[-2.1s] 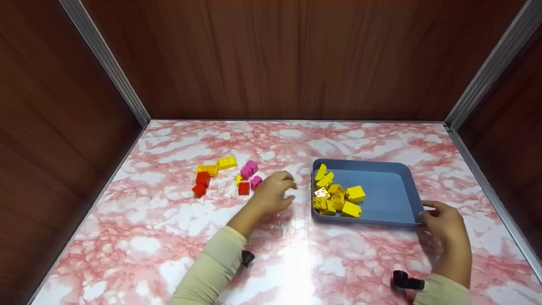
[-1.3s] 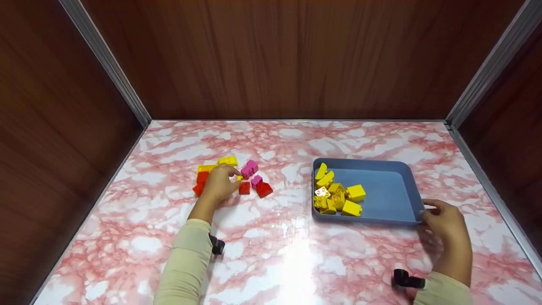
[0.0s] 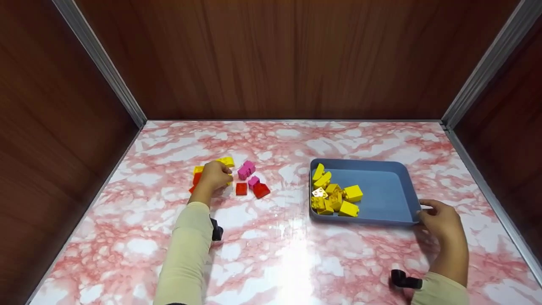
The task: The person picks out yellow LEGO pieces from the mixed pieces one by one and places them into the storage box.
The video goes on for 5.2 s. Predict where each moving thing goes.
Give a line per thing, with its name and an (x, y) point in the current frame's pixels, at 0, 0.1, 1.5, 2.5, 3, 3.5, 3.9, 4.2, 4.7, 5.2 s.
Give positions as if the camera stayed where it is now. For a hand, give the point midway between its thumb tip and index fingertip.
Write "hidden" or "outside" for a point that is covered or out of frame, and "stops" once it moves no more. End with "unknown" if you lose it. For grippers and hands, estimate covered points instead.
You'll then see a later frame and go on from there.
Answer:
small yellow LEGO piece: (229, 182) (229, 182) (265, 188) hidden hidden hidden hidden hidden hidden hidden
left hand: (236, 174) (236, 174) (271, 187) (330, 204) (329, 208) (324, 205) (300, 195) (281, 189) (256, 174) (236, 160)

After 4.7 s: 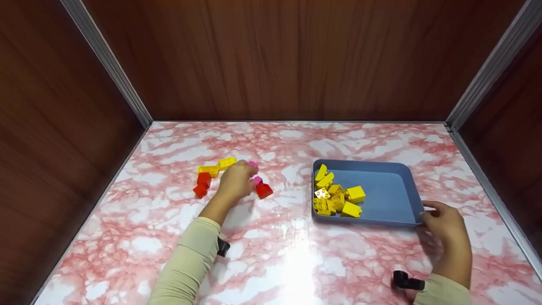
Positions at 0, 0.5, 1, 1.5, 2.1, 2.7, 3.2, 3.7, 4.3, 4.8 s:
wide bright yellow LEGO brick: (227, 163) (233, 163) (233, 163) (233, 163) (235, 157) (251, 166) (269, 177) (300, 193) (339, 204) (342, 200)
left hand: (259, 175) (240, 161) (238, 162) (237, 160) (242, 155) (258, 164) (276, 175) (307, 191) (343, 203) (347, 200)

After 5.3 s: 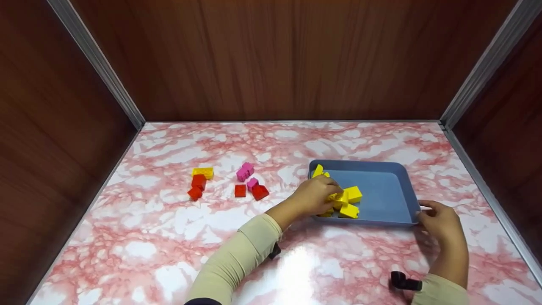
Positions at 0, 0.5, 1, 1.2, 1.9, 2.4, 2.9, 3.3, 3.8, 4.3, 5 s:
long golden yellow LEGO brick: (203, 173) (203, 173) (203, 173) (203, 173) (203, 173) (203, 173) (206, 171) (208, 168) (214, 162) (222, 166) (248, 172)
left hand: (341, 194) (336, 195) (319, 192) (307, 192) (265, 185) (233, 165) (213, 164) (215, 167) (223, 159) (232, 163) (256, 169)

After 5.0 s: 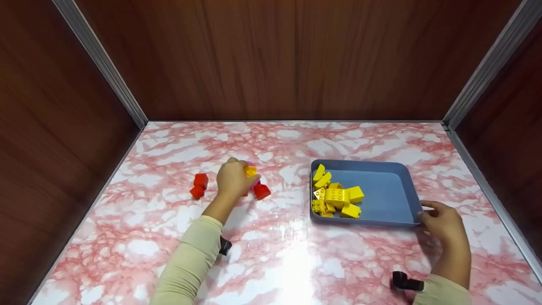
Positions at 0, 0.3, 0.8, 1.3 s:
long golden yellow LEGO brick: (250, 171) (266, 178) (310, 200) (336, 208)
left hand: (258, 168) (276, 175) (317, 198) (339, 205)

